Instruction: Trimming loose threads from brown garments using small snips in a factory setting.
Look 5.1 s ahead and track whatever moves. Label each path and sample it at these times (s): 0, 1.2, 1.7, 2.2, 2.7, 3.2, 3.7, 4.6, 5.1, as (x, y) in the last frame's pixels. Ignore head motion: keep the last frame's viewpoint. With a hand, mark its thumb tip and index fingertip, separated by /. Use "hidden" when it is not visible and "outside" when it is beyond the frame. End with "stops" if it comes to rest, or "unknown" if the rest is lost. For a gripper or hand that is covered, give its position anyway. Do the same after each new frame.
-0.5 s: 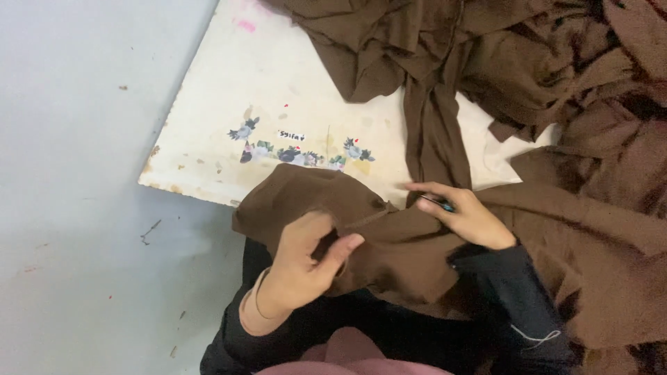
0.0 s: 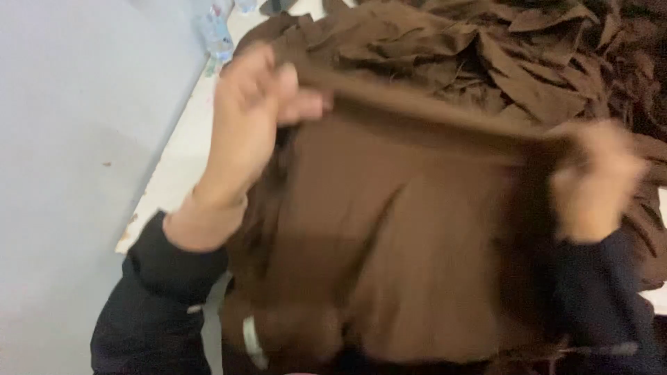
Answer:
brown garment: (417, 229) (340, 230) (372, 226) (358, 229) (363, 231) (439, 187) (400, 192) (399, 189) (392, 189)
small black and teal thread snips: hidden (471, 245) (557, 276) (423, 191) (366, 146) (620, 93) (427, 131) (462, 117) (427, 132)
left hand: (293, 77)/(285, 79) (258, 257)/(255, 255) (235, 275)/(235, 271) (308, 176)/(301, 161) (344, 148)/(338, 150) (373, 127)/(361, 128) (407, 131)/(399, 126) (384, 148)/(389, 147) (390, 135)/(385, 144)
right hand: (575, 173)/(560, 154) (451, 239)/(449, 221) (534, 241)/(540, 238) (419, 191)/(398, 167) (350, 152)/(351, 152) (607, 70)/(576, 83) (394, 139)/(394, 120) (421, 116)/(429, 108) (417, 145)/(420, 118)

